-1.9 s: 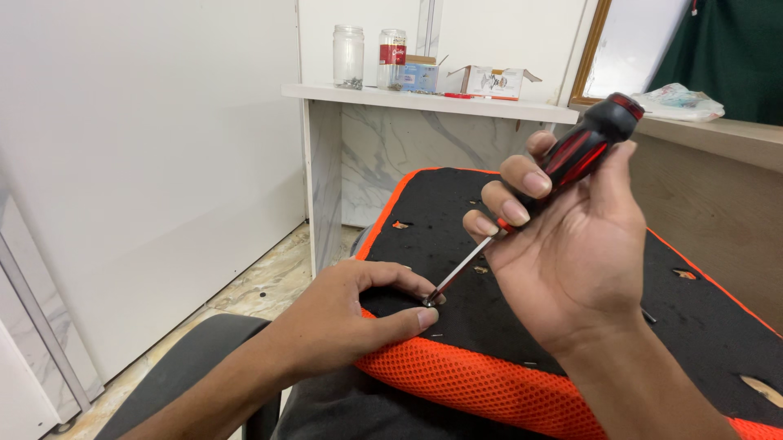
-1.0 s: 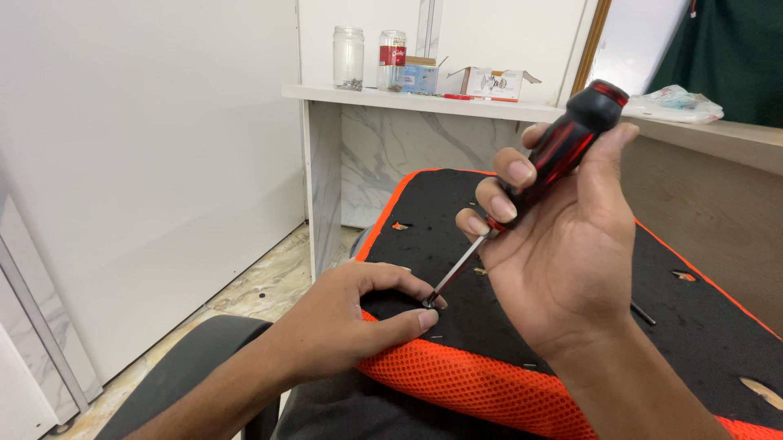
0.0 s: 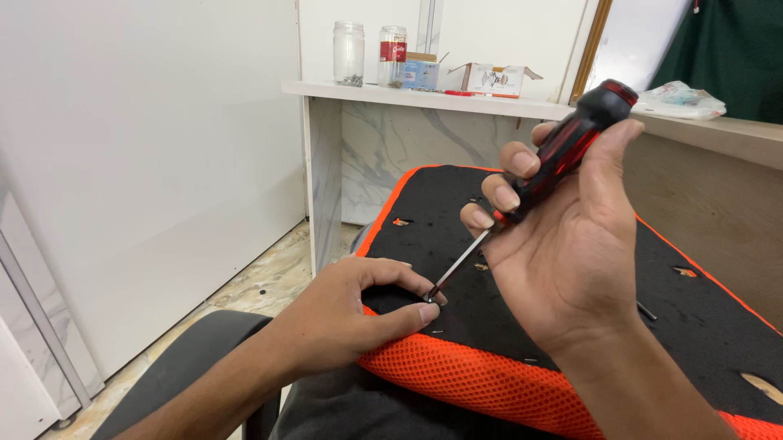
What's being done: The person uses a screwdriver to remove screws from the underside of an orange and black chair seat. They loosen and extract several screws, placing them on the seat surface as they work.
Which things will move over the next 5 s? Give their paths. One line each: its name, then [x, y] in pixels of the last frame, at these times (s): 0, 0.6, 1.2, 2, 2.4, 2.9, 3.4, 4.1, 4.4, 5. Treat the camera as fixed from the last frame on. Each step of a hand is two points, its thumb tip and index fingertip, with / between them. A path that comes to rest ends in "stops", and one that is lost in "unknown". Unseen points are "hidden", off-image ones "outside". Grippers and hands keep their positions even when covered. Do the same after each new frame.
right hand: [644, 127]/[545, 149] [640, 127]/[541, 147] [649, 120]/[549, 144] [637, 131]/[549, 147] [638, 124]/[545, 144] [636, 123]/[540, 144] [656, 133]/[552, 152] [665, 134]/[559, 149] [665, 134]/[560, 152] [657, 121]/[551, 140]

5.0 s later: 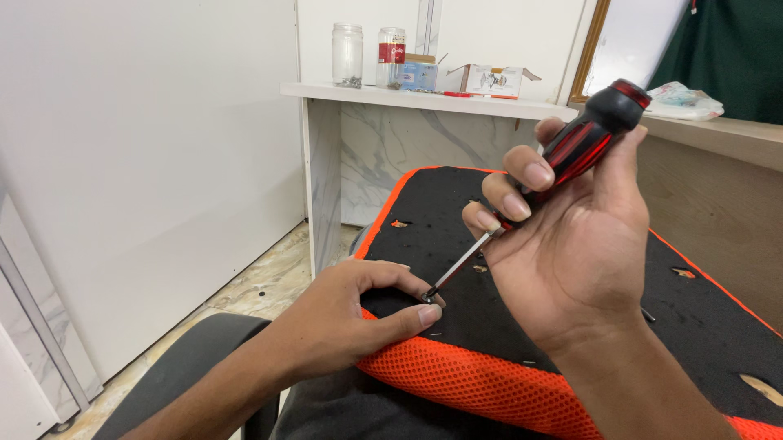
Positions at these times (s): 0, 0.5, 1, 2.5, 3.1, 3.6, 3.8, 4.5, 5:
red and black screwdriver: [549, 177] [550, 182] [551, 180] [552, 176] [554, 176] [549, 174] [544, 167] [488, 161] [515, 161]
left hand: [429, 316]/[427, 309] [430, 311]/[427, 307] [431, 313]/[428, 307] [434, 312]/[429, 310] [432, 310]/[428, 308] [427, 304]/[442, 298] [430, 303]/[442, 299] [436, 305]/[447, 289] [437, 305]/[443, 287]
right hand: [656, 121]/[550, 140] [660, 137]/[555, 155] [653, 137]/[554, 146] [664, 128]/[560, 147] [670, 117]/[561, 142] [672, 127]/[560, 146] [661, 105]/[547, 138] [587, 75]/[486, 111] [616, 89]/[522, 121]

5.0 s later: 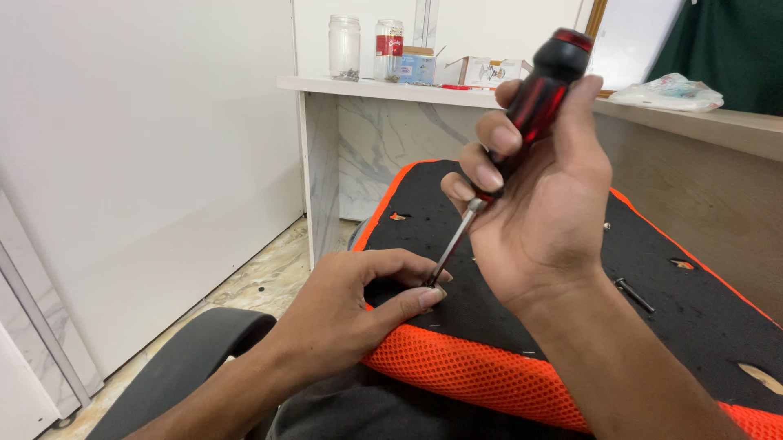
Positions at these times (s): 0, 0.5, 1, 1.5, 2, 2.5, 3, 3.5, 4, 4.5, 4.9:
red and black screwdriver: [510, 150] [527, 160] [534, 162] [535, 164] [543, 163] [523, 153] [533, 161] [526, 156] [529, 153] stops
left hand: [434, 296]/[439, 279] [433, 297]/[432, 276] [435, 301]/[428, 280] [433, 299]/[432, 288] [426, 295]/[435, 287] [430, 301]/[422, 282] [426, 306]/[435, 284] [433, 303]/[419, 280] [441, 297]/[422, 278] [432, 290]/[435, 282] [432, 284]/[440, 277]
right hand: [611, 76]/[517, 110] [636, 92]/[532, 109] [635, 91]/[535, 110] [652, 101]/[549, 127] [642, 84]/[546, 117] [644, 81]/[534, 123] [641, 73]/[535, 101] [655, 91]/[539, 116] [641, 78]/[521, 101] [638, 87]/[535, 102] [644, 83]/[532, 103]

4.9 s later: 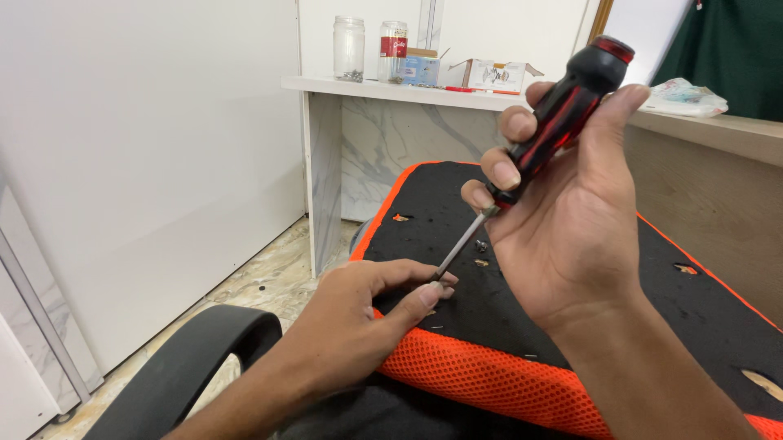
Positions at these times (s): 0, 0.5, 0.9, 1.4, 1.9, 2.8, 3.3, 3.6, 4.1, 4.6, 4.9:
red and black screwdriver: [536, 154] [540, 162] [542, 157] [565, 199] [541, 232] [543, 236] stops
left hand: [437, 287]/[445, 280] [444, 297]/[426, 290] [433, 290]/[445, 284] [438, 288]/[446, 282] [445, 298]/[437, 288] [441, 293]/[435, 290] [426, 289]/[436, 293] [432, 287]/[448, 285] [447, 298]/[442, 289] [445, 299]/[430, 276] [448, 303]/[427, 296]
right hand: [655, 91]/[541, 109] [659, 94]/[551, 118] [670, 98]/[554, 121] [657, 141]/[586, 140] [538, 167]/[526, 194] [536, 177]/[524, 202] stops

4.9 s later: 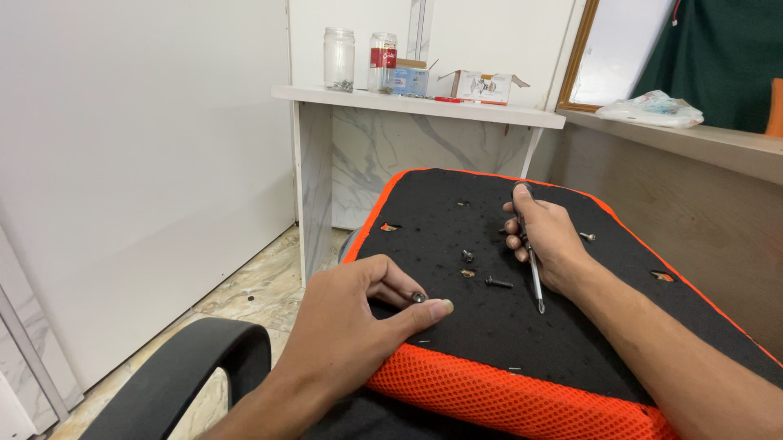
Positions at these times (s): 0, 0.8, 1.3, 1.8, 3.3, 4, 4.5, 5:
red and black screwdriver: [530, 244] [528, 244] [529, 243] [496, 191] [498, 170] [501, 171] [497, 172] [515, 176]
left hand: [435, 311]/[415, 305] [421, 301]/[436, 296] [424, 308]/[432, 299] [435, 305]/[424, 295] [432, 306]/[435, 291] stops
right hand: [519, 187]/[507, 211] [519, 187]/[507, 211] [528, 188]/[509, 208] [544, 126]/[516, 127] [572, 119]/[488, 145] [576, 105]/[486, 136] [591, 114]/[497, 138] [600, 118]/[514, 137]

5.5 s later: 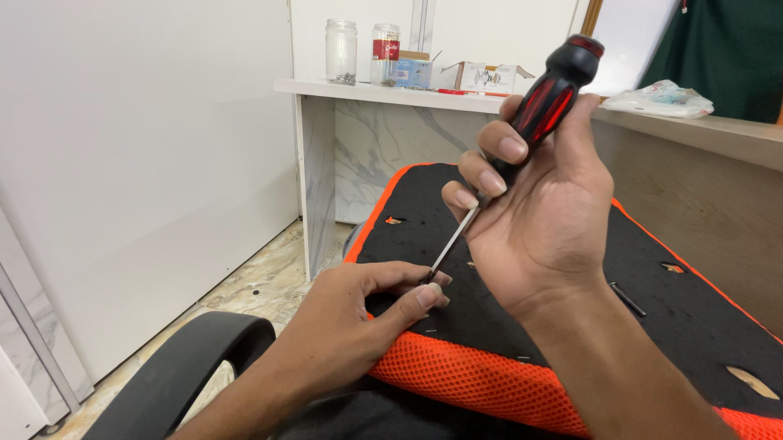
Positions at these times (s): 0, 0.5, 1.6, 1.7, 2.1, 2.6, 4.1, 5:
red and black screwdriver: [511, 156] [537, 186] [523, 163] [526, 166] [517, 153] [522, 159] stops
left hand: [433, 295]/[438, 282] [436, 295]/[431, 288] [428, 296]/[424, 276] [427, 300]/[429, 280] [424, 298]/[428, 287] [429, 300]/[419, 286] [429, 297]/[435, 286] [433, 297]/[436, 286]
right hand: [609, 91]/[513, 111] [641, 135]/[550, 143] [624, 105]/[533, 123] [626, 99]/[531, 113] [623, 90]/[523, 105] [624, 93]/[531, 115] [627, 87]/[527, 112] [640, 92]/[531, 120]

